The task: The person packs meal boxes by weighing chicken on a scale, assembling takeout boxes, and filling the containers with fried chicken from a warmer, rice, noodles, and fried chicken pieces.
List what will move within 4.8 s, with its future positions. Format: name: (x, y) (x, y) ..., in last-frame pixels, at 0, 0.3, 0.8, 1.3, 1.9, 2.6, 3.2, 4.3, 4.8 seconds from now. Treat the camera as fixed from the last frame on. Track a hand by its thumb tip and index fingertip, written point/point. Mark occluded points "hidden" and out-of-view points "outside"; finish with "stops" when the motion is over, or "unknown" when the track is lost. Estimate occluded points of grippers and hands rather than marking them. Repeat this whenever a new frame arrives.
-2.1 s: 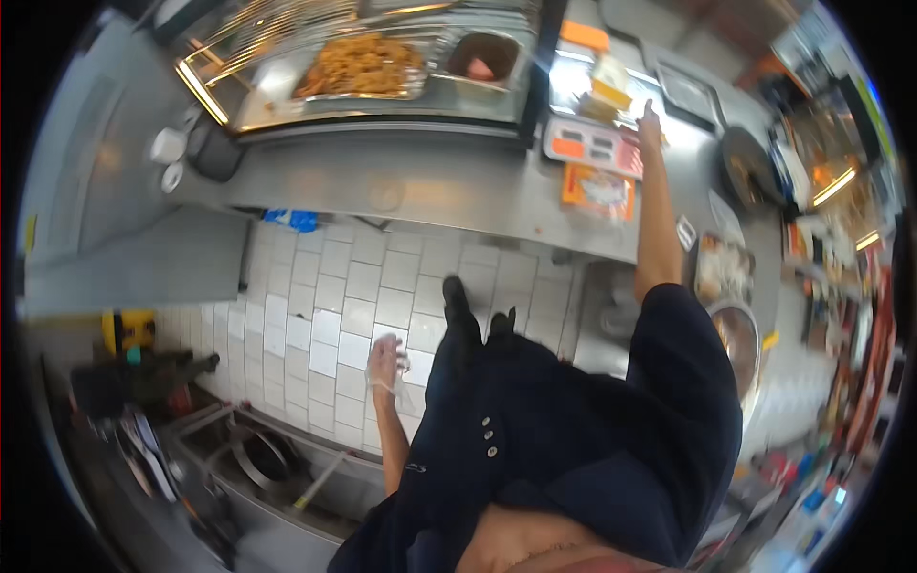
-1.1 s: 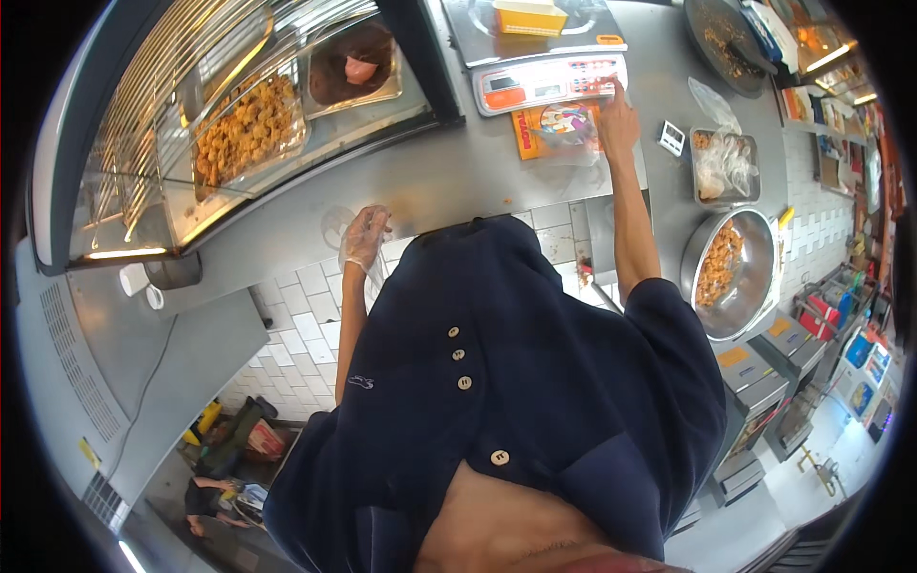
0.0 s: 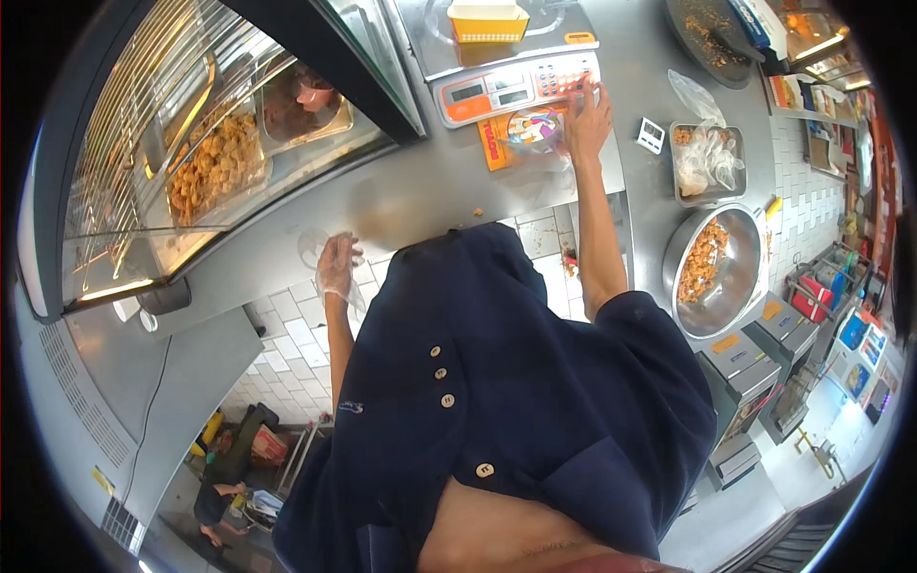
sliding glass door of small warmer: (304, 122) (304, 122) (273, 130) (144, 278) stops
handful of popcorn chicken: hidden hidden hidden hidden (221, 146) (285, 207) (471, 17) (475, 32) (478, 29)
left hand: (349, 238)/(352, 237) (355, 232)/(358, 229) (374, 218)/(368, 211) (251, 173)/(229, 172) (247, 127)/(226, 125) (273, 193)/(270, 185) (501, 6)/(467, 0) (494, 36)/(478, 21) (498, 21)/(482, 15)
right hand: (567, 95)/(589, 79) (564, 92)/(582, 75) (267, 162)/(235, 157) (260, 378)/(234, 379) (343, 253)/(339, 250) (453, 213)/(443, 219) (560, 189)/(542, 196) (537, 184)/(527, 188) (545, 183)/(535, 183)

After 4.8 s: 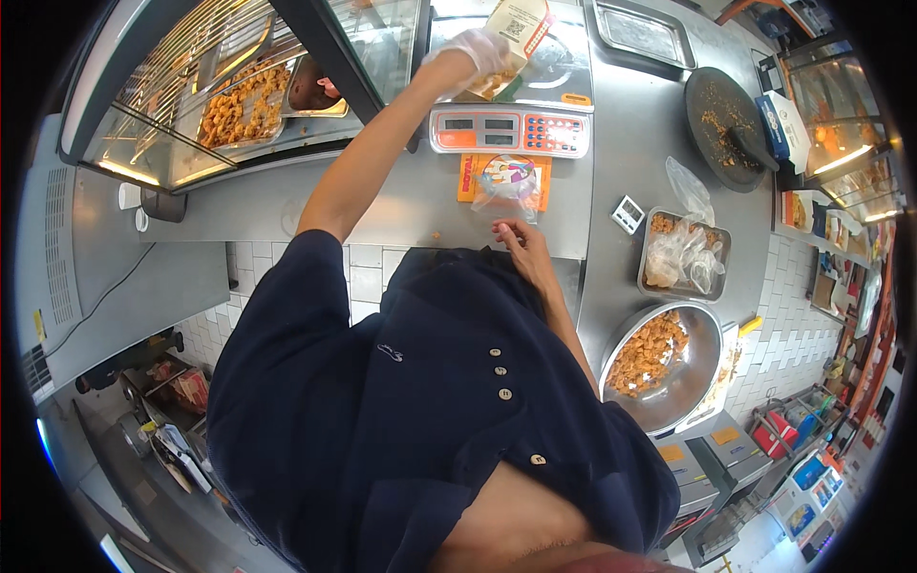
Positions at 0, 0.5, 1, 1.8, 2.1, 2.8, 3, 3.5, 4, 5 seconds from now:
small takeout box with QR-code lid: (506, 59) (506, 59) (506, 59) (506, 59) (506, 59) (506, 59) (506, 59) (506, 59) (506, 59) (498, 384)
sliding glass door of small warmer: (165, 126) (165, 126) (165, 126) (165, 126) (165, 126) (165, 126) (165, 126) (244, 121) (312, 94) hidden
metal tray of popcorn chicken: (244, 107) (244, 107) (244, 107) (229, 124) (208, 126) (211, 120) (207, 123) (214, 113) stops
handful of popcorn chicken: (494, 73) (468, 76) (468, 76) (468, 76) (468, 76) (468, 76) (468, 76) (468, 76) (468, 76) (489, 404)
left hand: (510, 68)/(500, 61) (407, 143)/(419, 145) (253, 137)/(249, 142) (294, 261)/(305, 260) (279, 271)/(287, 267) (278, 285)/(288, 282) (278, 293)/(287, 289) (261, 267)/(274, 255) (321, 226)/(329, 225) (488, 338)/(491, 325)
right hand: (505, 228)/(498, 227) (502, 229)/(496, 228) (474, 219)/(468, 222) (262, 142)/(267, 131) (241, 135)/(248, 122) (219, 139)/(226, 133) (238, 128)/(243, 126) (257, 135)/(243, 105) (437, 94)/(466, 85) (502, 400)/(501, 396)

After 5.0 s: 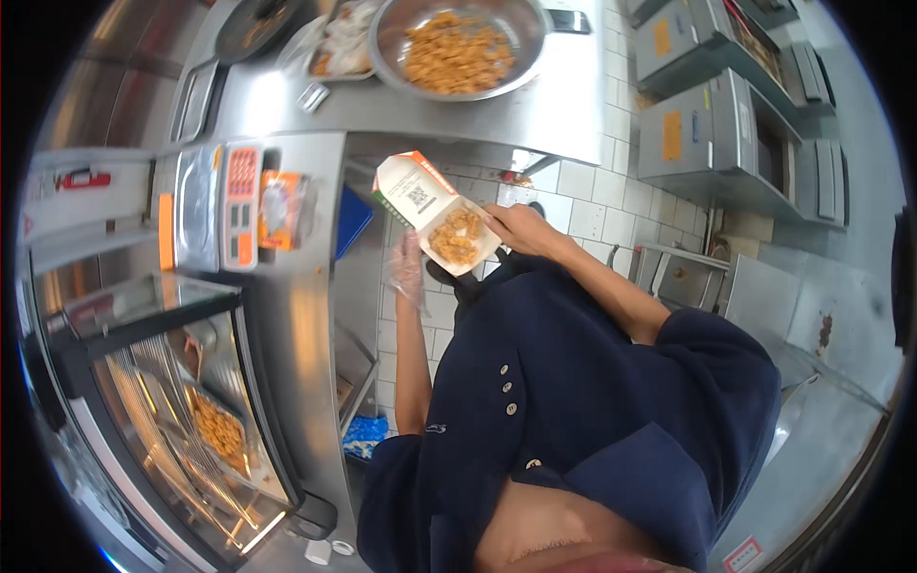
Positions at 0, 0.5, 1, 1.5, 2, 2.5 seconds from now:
small takeout box with QR-code lid: (446, 225) (633, 111) (648, 6) outside outside outside
handful of popcorn chicken: (457, 236) (640, 121) (653, 13) outside outside outside
left hand: (413, 233)/(413, 228) (584, 128)/(579, 130) (618, 17)/(612, 19) outside outside outside
right hand: (490, 220)/(493, 221) (643, 125)/(632, 126) (660, 24)/(652, 27) outside outside outside

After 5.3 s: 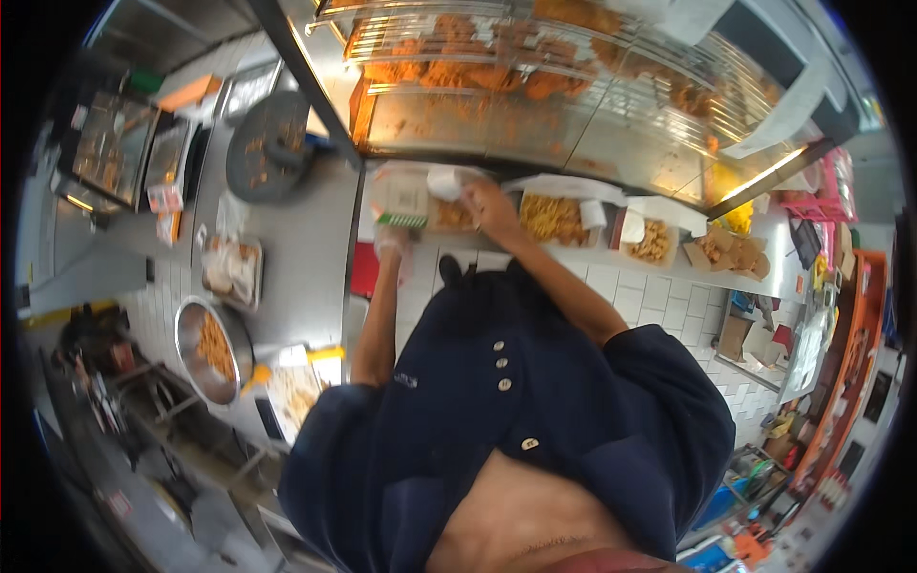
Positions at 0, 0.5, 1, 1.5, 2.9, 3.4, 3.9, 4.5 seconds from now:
small takeout box with QR-code lid: (424, 203) (479, 209) (509, 219) (553, 221) stops
handful of popcorn chicken: (453, 215) (504, 224) (535, 227) (572, 227) (572, 227) (572, 227) hidden hidden
small white sauce cup: (446, 182) (508, 202) (571, 227) (571, 227) (571, 227) (571, 227) hidden hidden
left hand: (404, 220)/(400, 211) (452, 222)/(451, 217) (481, 234)/(479, 225) (480, 222)/(480, 218) outside (520, 58)/(518, 61) (468, 315)/(474, 320) (520, 329)/(519, 329)
right hand: (466, 200)/(467, 191) (520, 215)/(520, 197) (557, 251)/(565, 237) (589, 247)/(594, 237) outside outside (514, 263)/(495, 251) (536, 314)/(537, 310)

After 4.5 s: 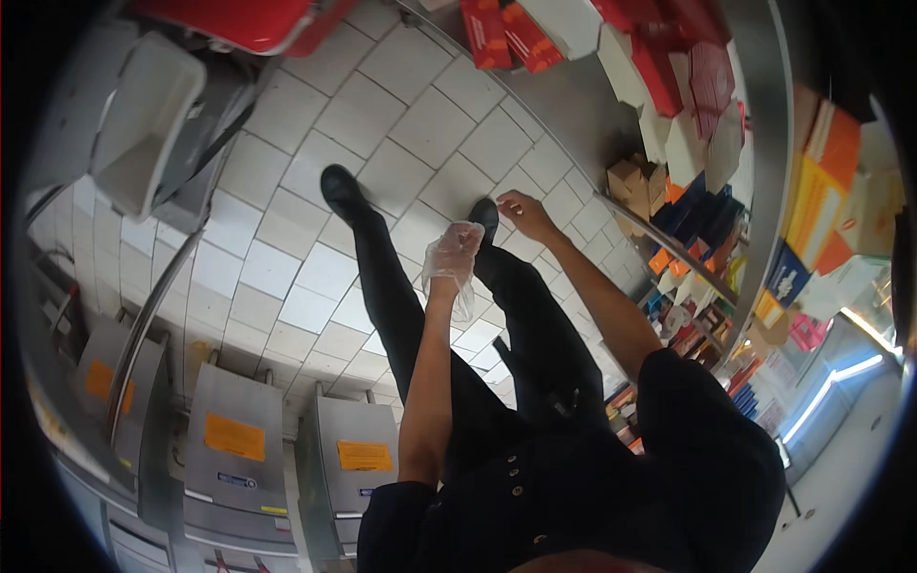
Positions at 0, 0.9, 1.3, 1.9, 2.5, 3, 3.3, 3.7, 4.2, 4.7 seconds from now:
red and white takeout box: hidden hidden hidden hidden hidden (688, 326) (675, 353) (693, 386) (651, 369) hidden
red and white takeout box: hidden hidden hidden hidden hidden (691, 329) (688, 367) (709, 416) (686, 425) hidden
red and white takeout box: hidden hidden hidden hidden hidden (691, 329) (688, 368) (710, 416) (690, 423) hidden
left hand: (481, 232)/(474, 227) (502, 324)/(496, 320) (526, 335)/(516, 334) (587, 348)/(581, 348) (594, 345)/(587, 343) (602, 354)/(596, 352) (671, 385)/(676, 372) (694, 437)/(711, 421) (670, 439)/(673, 411) unknown
right hand: (498, 208)/(499, 202) (547, 351)/(542, 350) (612, 355)/(606, 352) (694, 328)/(698, 328) (694, 322)/(692, 322) (695, 340)/(695, 338) (688, 378)/(686, 370) (704, 421)/(703, 406) (698, 434)/(695, 418) unknown

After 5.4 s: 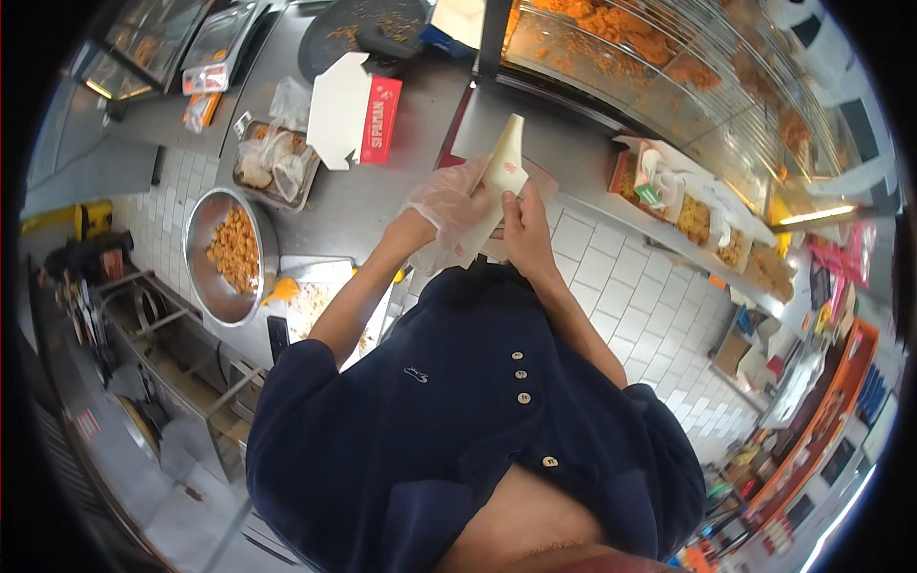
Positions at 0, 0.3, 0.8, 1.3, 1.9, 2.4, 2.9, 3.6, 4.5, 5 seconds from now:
small takeout box with QR-code lid: (656, 183) (656, 183) (656, 183) (656, 183) (656, 183) (665, 188) (669, 192) (712, 208) stops
handful of popcorn chicken: hidden hidden hidden hidden (634, 187) (633, 190) (647, 201) hidden hidden hidden
small white sauce cup: hidden hidden hidden hidden (627, 176) (621, 180) (637, 192) hidden hidden hidden
yellow box of noodles and chicken: (629, 173) (629, 173) (629, 173) (629, 173) (629, 173) (632, 178) (635, 183) (688, 202) stops
blue box of noodles and chicken: (693, 219) (693, 219) (693, 219) (693, 219) (693, 219) (700, 218) (702, 218) (733, 231) stops
yellow box of rice and chicken bites: (729, 248) (729, 248) (729, 248) (729, 248) (729, 248) (740, 244) (742, 240) (760, 248) stops
brown kraft food box: (762, 266) (762, 266) (762, 266) (762, 266) (762, 266) (761, 261) (766, 254) (785, 261) stops
brown kraft food box: (779, 282) (779, 282) (779, 282) (779, 282) (779, 282) (790, 275) (792, 260) (802, 266) stops
red and white takeout box: (484, 189) (488, 166) (475, 117) (489, 134) (481, 119) (483, 124) (508, 138) (581, 156) (590, 148) (590, 148)
red and white takeout box: (497, 193) (503, 209) (570, 156) (572, 156) (562, 153) (564, 156) (583, 169) (650, 183) stops
left hand: (499, 189)/(490, 162) (473, 170)/(477, 151) (507, 86)/(511, 67) (543, 165)/(528, 158) (534, 149)/(525, 139) (535, 148)/(518, 136) (557, 158)/(538, 145) (617, 195)/(594, 176) (597, 19)/(564, 9) (576, 26)/outside
right hand: (512, 194)/(508, 180) (544, 211)/(550, 188) (591, 171)/(599, 161) (556, 187)/(549, 182) (716, 268)/(717, 279) (759, 286)/(757, 275) (764, 285)/(760, 271) (731, 297)/(733, 304) (571, 264)/(568, 263) (573, 279)/(570, 277)

